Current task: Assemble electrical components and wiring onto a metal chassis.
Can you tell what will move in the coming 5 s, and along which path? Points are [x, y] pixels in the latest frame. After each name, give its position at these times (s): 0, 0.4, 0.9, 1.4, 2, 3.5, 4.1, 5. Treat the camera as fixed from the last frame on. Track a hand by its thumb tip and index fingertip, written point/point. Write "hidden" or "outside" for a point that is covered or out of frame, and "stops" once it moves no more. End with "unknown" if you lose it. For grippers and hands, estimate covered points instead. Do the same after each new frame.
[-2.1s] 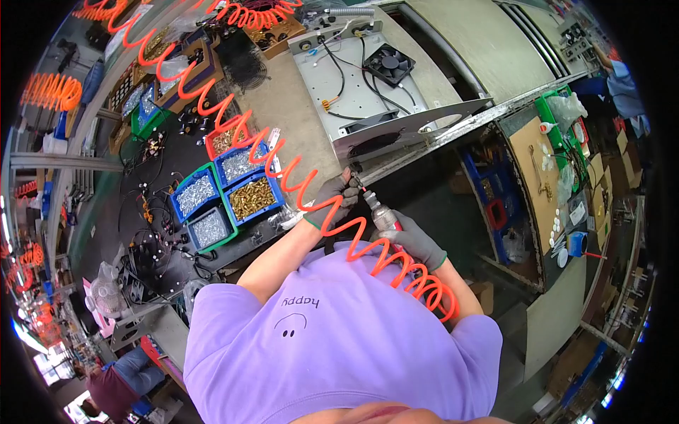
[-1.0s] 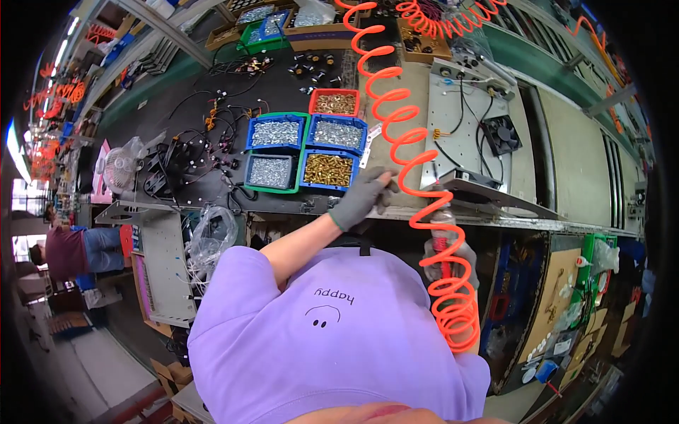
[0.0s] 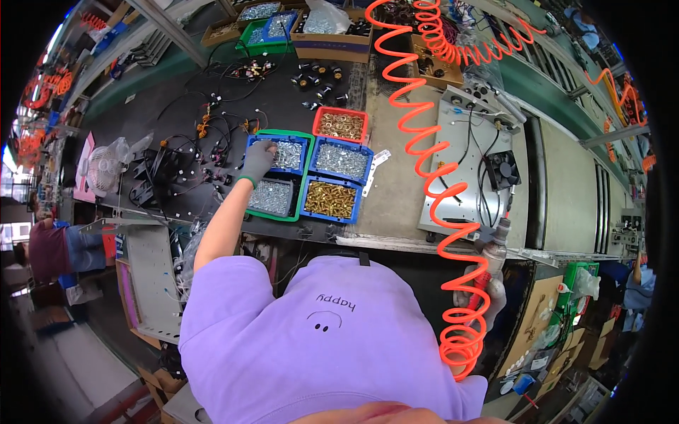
red and silver pneumatic screwdriver: [489, 263] [494, 245] [497, 235] [497, 241] [493, 240] [490, 235] [501, 251] [504, 285]
round black wire fan guard: hidden hidden hidden hidden hidden [406, 73] [406, 73] [405, 89]
orange coiled air hose: [440, 180] [425, 161] [409, 156] [407, 158] [404, 154] [409, 137] [413, 131] [412, 140]
left hand: [274, 147]/[273, 143] [257, 142]/[264, 145] [250, 136]/[264, 145] [266, 156]/[263, 152] [266, 159]/[266, 153] [262, 157]/[258, 156] [364, 92]/[368, 102] [388, 91]/[378, 90]
right hand: [499, 283]/[483, 250] [499, 263]/[482, 230] [503, 253]/[488, 217] [503, 259]/[490, 230] [501, 256]/[487, 228] [496, 251]/[480, 220] [507, 269]/[490, 244] [505, 303]/[498, 270]

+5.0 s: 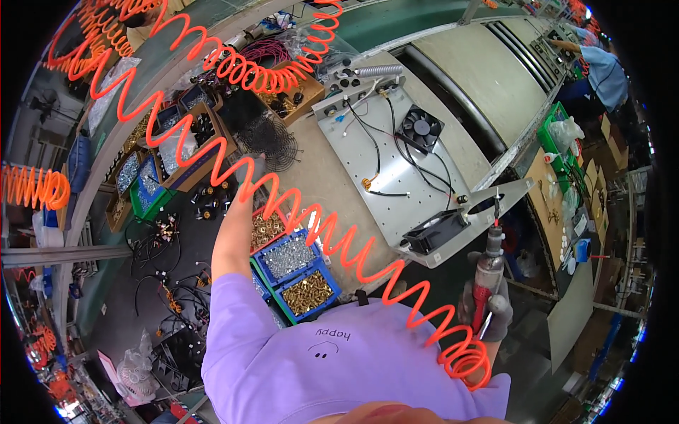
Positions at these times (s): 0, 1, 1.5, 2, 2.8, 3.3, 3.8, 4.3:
red and silver pneumatic screwdriver: [488, 273] [520, 265] [518, 263] [515, 256] [516, 235] [515, 232] [513, 241] [512, 244]
round black wire fan guard: [276, 152] [483, 238] [502, 232] [501, 226] [488, 208] [495, 191] stops
orange coiled air hose: [313, 228] [407, 279] [433, 251] [433, 250] [434, 255] [419, 252] [360, 189] [368, 193]
left hand: [268, 157]/[260, 161] [441, 246]/[438, 244] [459, 239]/[455, 236] [462, 244]/[461, 238] [461, 224]/[459, 217] [338, 247]/[331, 236] [399, 127]/[394, 108] [402, 112]/[402, 108]
right hand: [496, 300]/[475, 257] [526, 276]/[509, 258] [523, 269]/[509, 258] [521, 263]/[506, 252] [521, 238]/[505, 231] [520, 237]/[505, 228] [511, 251]/[504, 236] [509, 256]/[503, 239]

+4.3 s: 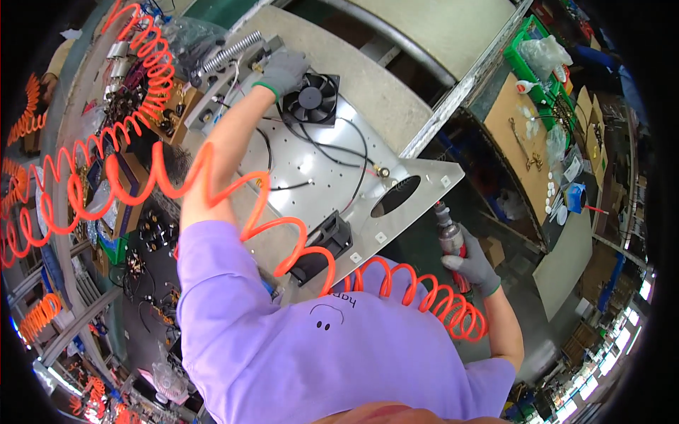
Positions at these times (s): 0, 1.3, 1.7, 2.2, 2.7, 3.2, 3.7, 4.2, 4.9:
black square cooling fan: [311, 99] [357, 159] [380, 162] [365, 147] [336, 133] [311, 103] [310, 122] stops
orange coiled air hose: [249, 212] [238, 271] [238, 273] [224, 285] [234, 295] [242, 282] [239, 275] [239, 287] [245, 273]
left hand: [302, 75]/[303, 70] [360, 150]/[342, 168] [379, 154]/[364, 167] [373, 146]/[355, 157] [343, 134]/[329, 145] [328, 118]/[312, 124] [335, 140]/[324, 141] [343, 207]/[329, 206] [390, 174]/[390, 172]
right hand: [444, 262]/[443, 233] [445, 263]/[446, 234] [446, 261]/[447, 230] [452, 262]/[454, 232] [456, 266]/[458, 237] [446, 263]/[451, 232] [444, 260]/[449, 228] [442, 265]/[446, 231] [439, 259]/[441, 227]

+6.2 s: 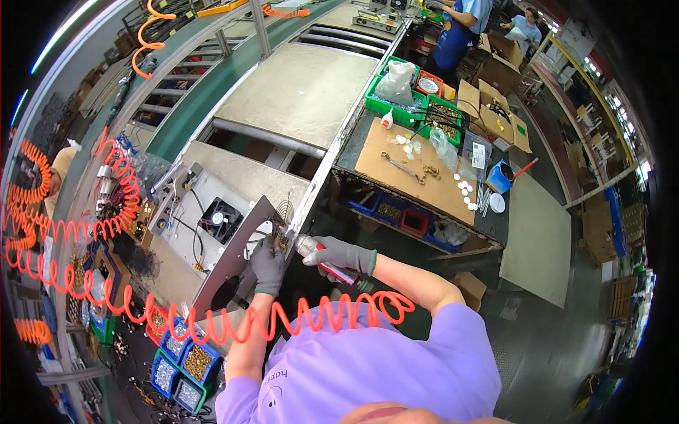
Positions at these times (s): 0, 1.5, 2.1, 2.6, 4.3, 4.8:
red and silver pneumatic screwdriver: [321, 258] [208, 302] [197, 302] stops
black square cooling fan: [221, 219] [221, 219] [221, 219] [221, 219] [151, 280] [138, 263]
orange coiled air hose: [196, 323] [150, 311] [128, 314] [125, 309] stops
left hand: [277, 241]/[273, 236] [161, 304]/[165, 304] [155, 334]/[156, 327] [166, 385]/[163, 380] [160, 292]/[158, 294] [216, 265]/[219, 276]
right hand: [307, 263]/[307, 257] [202, 315]/[211, 302] [210, 321]/[206, 304] [246, 336]/[242, 329] [217, 300]/[212, 294] [225, 263]/[227, 253]

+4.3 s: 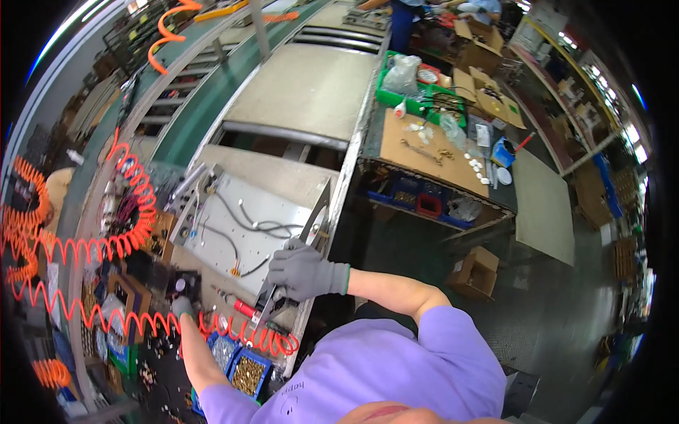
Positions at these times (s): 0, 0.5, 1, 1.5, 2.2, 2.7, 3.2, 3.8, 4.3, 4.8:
grey metal chassis with wiring: [255, 238] [255, 234] [242, 219] [234, 230] [232, 237] [226, 217] [284, 141] stops
black square cooling fan: [184, 285] [185, 260] hidden hidden hidden hidden hidden hidden hidden hidden
left hand: [184, 300]/[182, 303] [250, 262]/[252, 275] [202, 230]/[201, 236] [192, 202]/[181, 205] [198, 201]/[186, 204] [176, 204]/[163, 205] [358, 138]/[359, 133] [445, 165]/[442, 164] [447, 143]/[447, 142] [466, 130]/[467, 128]
right hand: [282, 291]/[276, 285] [296, 248]/[298, 237] [334, 181]/[331, 178] [347, 266]/[336, 261] [351, 223]/[347, 231] [393, 201]/[387, 202] [482, 186]/[484, 185] [483, 190]/[487, 193] [491, 194]/[489, 194] [493, 194]/[491, 193]

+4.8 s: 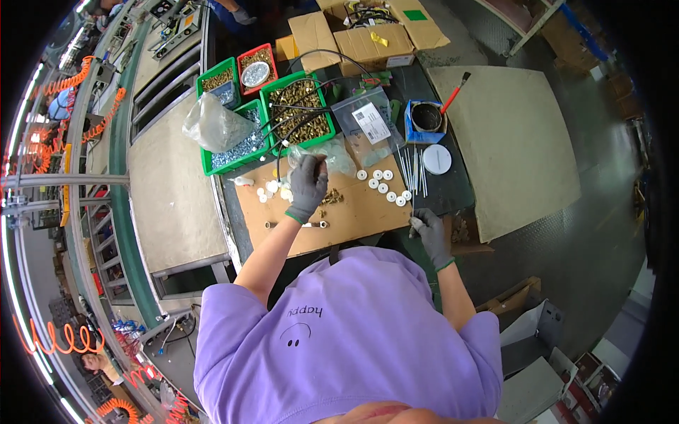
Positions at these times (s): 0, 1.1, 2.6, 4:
long silver bolt: [413, 212] [405, 215] [354, 205] [394, 218]
translucent round washer: hidden hidden [279, 184] [397, 222]
left hand: [323, 165]/[323, 159] [363, 187]/[358, 178] [296, 187]/[291, 179] [365, 188]/[364, 178]
right hand: [413, 219]/[411, 217] [405, 223]/[403, 222] [366, 216]/[363, 215] [395, 218]/[391, 216]

